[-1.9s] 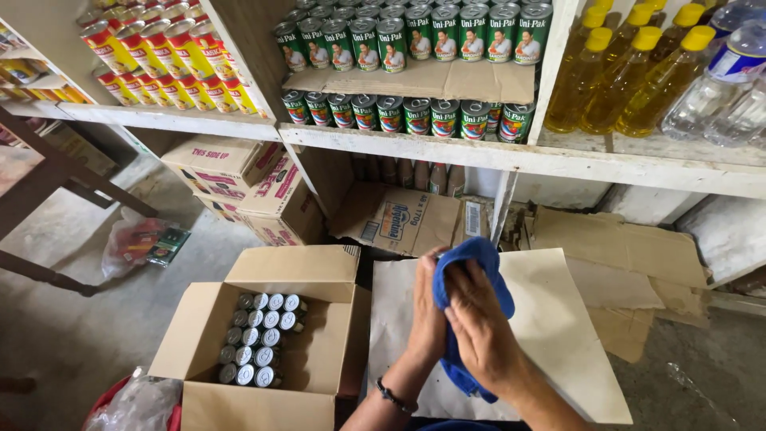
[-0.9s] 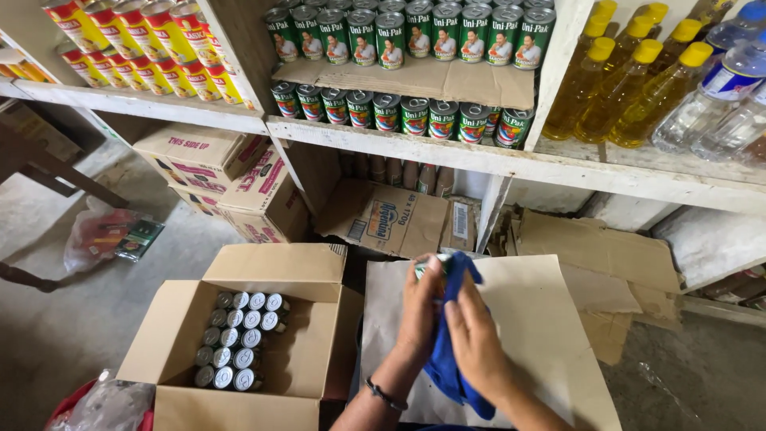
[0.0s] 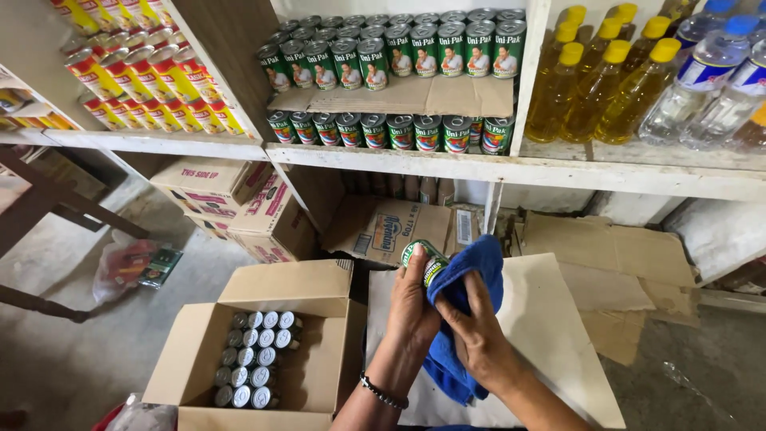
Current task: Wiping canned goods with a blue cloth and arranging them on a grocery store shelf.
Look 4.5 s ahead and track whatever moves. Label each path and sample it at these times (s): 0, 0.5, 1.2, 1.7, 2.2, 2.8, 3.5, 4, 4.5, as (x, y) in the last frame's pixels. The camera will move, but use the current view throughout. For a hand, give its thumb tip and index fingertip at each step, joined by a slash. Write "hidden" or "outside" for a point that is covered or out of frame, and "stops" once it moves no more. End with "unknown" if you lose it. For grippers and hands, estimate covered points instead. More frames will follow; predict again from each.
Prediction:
blue cloth: (464, 314) (461, 351) (454, 379) (453, 351) (452, 344) (439, 347) (485, 320) (451, 296) (444, 304)
green Uni-Pak sardine can: (426, 266) (430, 280) (428, 282) (424, 279) (418, 271) (417, 263) (420, 277) (417, 278) (434, 308)
left hand: (416, 251)/(428, 255) (420, 266)/(426, 262) (417, 270)/(417, 267) (414, 263)/(419, 264) (409, 253)/(413, 256) (402, 248)/(405, 250) (397, 258)/(426, 250) (393, 265)/(423, 274) (419, 276)/(442, 301)
right hand: (446, 319)/(429, 296) (470, 319)/(462, 285) (456, 339)/(440, 321) (449, 326)/(432, 298) (454, 303)/(433, 278) (441, 330)/(427, 297) (531, 279)/(517, 258) (419, 338)/(403, 305) (444, 287)/(431, 260)

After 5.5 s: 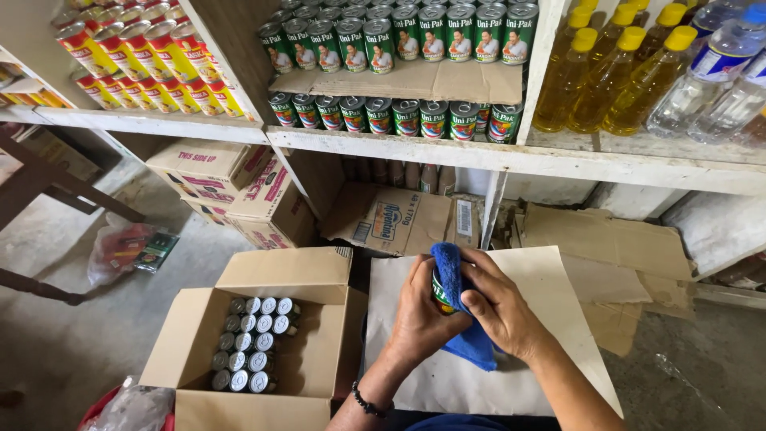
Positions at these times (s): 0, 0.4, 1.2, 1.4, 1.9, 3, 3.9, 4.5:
blue cloth: (462, 314) (470, 316) (455, 302) (469, 308) (465, 319) (490, 314) (474, 330) (448, 341)
green Uni-Pak sardine can: (442, 291) (446, 289) (446, 295) (445, 296) (447, 290) (475, 299) (461, 292) (433, 274)
left hand: (468, 308)/(454, 272) (467, 307)/(449, 265) (419, 264)/(447, 262) (441, 275)/(453, 261) (437, 265)/(440, 265) (467, 282)/(473, 271) (472, 288)/(453, 268) (412, 248)/(449, 258)
right hand: (463, 295)/(445, 260) (469, 301)/(471, 288) (444, 289)/(427, 259) (471, 273)/(454, 250) (472, 290)/(456, 258) (489, 262)/(468, 250) (491, 275)/(466, 280) (449, 318)/(450, 283)

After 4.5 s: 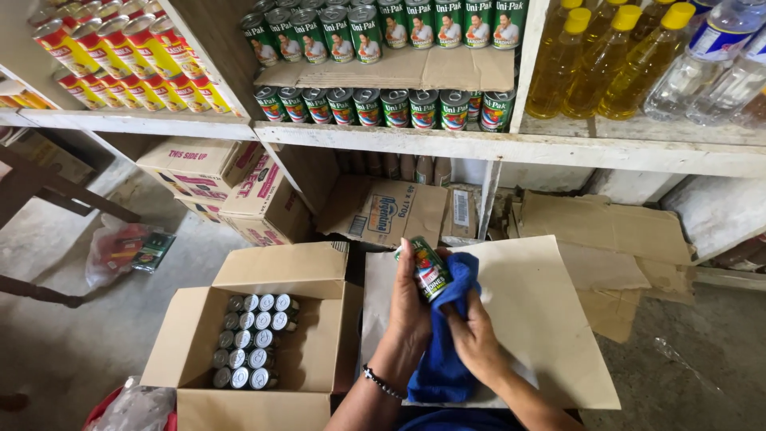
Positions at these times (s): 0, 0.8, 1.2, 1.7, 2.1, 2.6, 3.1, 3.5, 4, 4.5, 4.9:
blue cloth: (444, 335) (501, 315) (467, 329) (465, 334) (466, 333) (466, 333) (470, 337) (465, 334) (464, 339) (460, 340) (469, 343)
green Uni-Pak sardine can: (427, 268) (433, 286) (440, 292) (440, 292) (440, 292) (437, 293) (435, 288) (434, 286) (433, 284) (429, 282) (426, 281)
left hand: (405, 243)/(443, 252) (460, 310)/(443, 263) (458, 299)/(452, 265) (451, 308)/(452, 276) (453, 296)/(448, 269) (452, 299)/(448, 271) (447, 303)/(440, 268) (456, 304)/(449, 272) (441, 289)/(433, 259) (453, 296)/(442, 266) (451, 298)/(426, 258)
right hand: (445, 312)/(445, 276) (521, 280)/(503, 271) (458, 319)/(457, 299) (452, 330)/(444, 307) (466, 314)/(464, 293) (459, 327)/(457, 308) (466, 328)/(462, 312) (457, 322)/(457, 302) (452, 313)/(462, 294) (458, 306)/(441, 308) (481, 304)/(482, 301)

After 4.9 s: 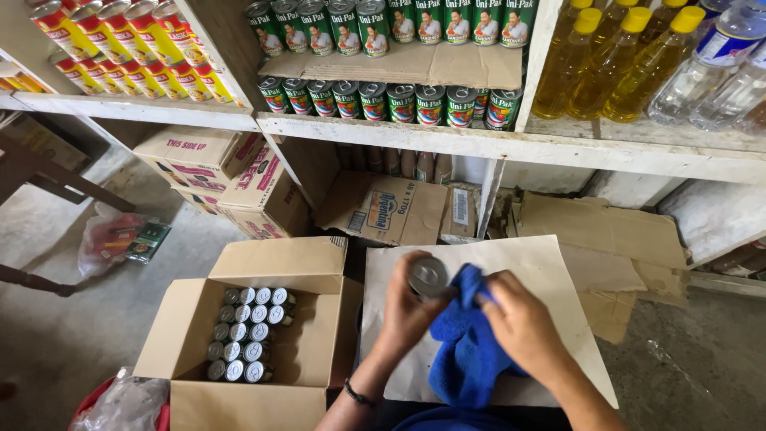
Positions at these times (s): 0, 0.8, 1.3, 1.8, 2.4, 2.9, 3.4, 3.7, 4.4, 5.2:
blue cloth: (469, 341) (459, 296) (461, 321) (453, 322) (453, 316) (467, 319) (442, 334) (448, 338) (450, 356) (463, 342)
green Uni-Pak sardine can: (429, 278) (443, 283) (460, 297) (440, 280) (451, 280) (457, 294) (427, 267) (437, 269) (428, 257) (458, 269)
left hand: (453, 296)/(429, 255) (419, 260)/(451, 259) (424, 269)/(466, 277) (447, 266)/(442, 259) (435, 260)/(454, 261) (426, 267)/(452, 294) (422, 256)/(424, 239) (469, 287)/(433, 242) (392, 245)/(428, 237) (430, 244)/(461, 258)
right hand: (482, 302)/(483, 300) (458, 292)/(449, 255) (487, 266)/(457, 268) (468, 288)/(449, 268) (471, 278)/(458, 252) (489, 253)/(464, 271) (460, 290)/(439, 270) (467, 288)/(453, 278) (457, 340)/(458, 336) (472, 295)/(460, 262)

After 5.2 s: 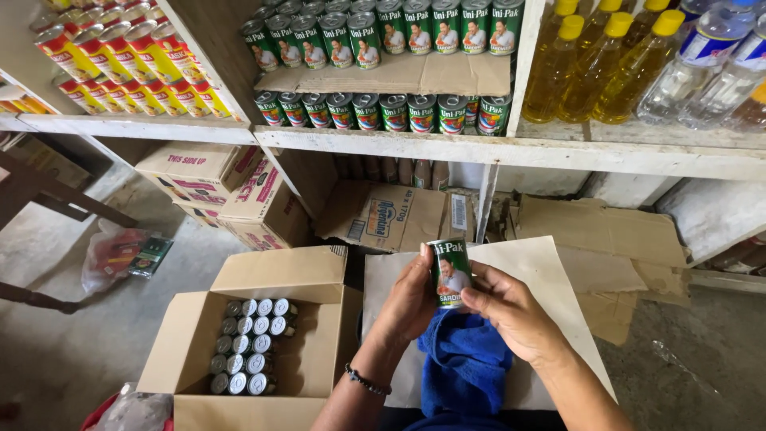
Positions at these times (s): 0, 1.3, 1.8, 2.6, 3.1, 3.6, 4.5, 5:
green Uni-Pak sardine can: (450, 273) (407, 67) (398, 22) (390, 25) (394, 38) stops
left hand: (422, 249)/(454, 262) (415, 107)/(392, 74) (396, 49)/(382, 27) (386, 59)/(379, 35) (428, 175)/(414, 151) (427, 303)/(435, 304) (427, 321)/(421, 309) (439, 324)/(432, 310)
right hand: (465, 298)/(453, 266) (399, 88)/(411, 71) (402, 42)/(412, 12) (394, 48)/(407, 17) (427, 86)/(434, 61) (441, 296)/(438, 288) (453, 290)/(443, 293) (458, 291)/(448, 293)

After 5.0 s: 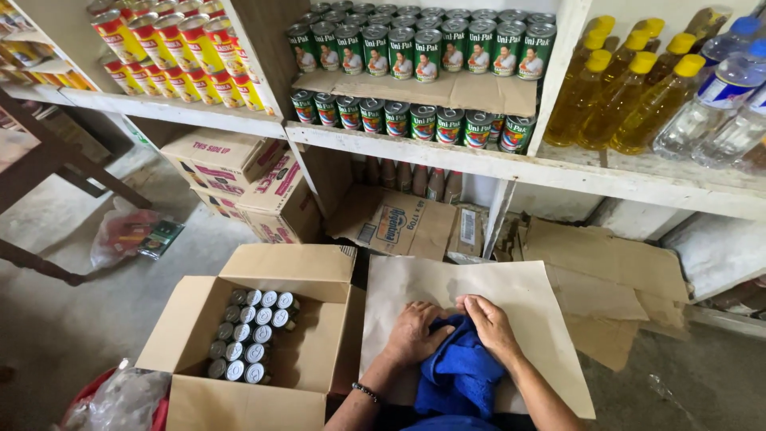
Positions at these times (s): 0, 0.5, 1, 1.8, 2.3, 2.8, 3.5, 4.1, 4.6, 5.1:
blue cloth: (460, 369) (461, 366) (459, 363) (466, 352) (461, 346) (490, 370) hidden hidden hidden (474, 359)
green Uni-Pak sardine can: (283, 320) (283, 320) (283, 320) (283, 320) (283, 320) (283, 320) (283, 320) (286, 308) (293, 301) (288, 301)
left hand: (448, 331)/(443, 317) (449, 330)/(445, 318) (429, 310)/(428, 302) (460, 332)/(442, 292) (401, 286)/(416, 282) (412, 336)/(415, 325) (288, 316)/(270, 305) (290, 308)/(280, 306) (300, 300)/(282, 297) (257, 296)/(291, 285)
right hand: (469, 302)/(458, 304) (469, 302)/(458, 303) (468, 309)/(451, 308) (467, 317)/(461, 305) (502, 374)/(511, 371) (460, 338)/(456, 315) unknown

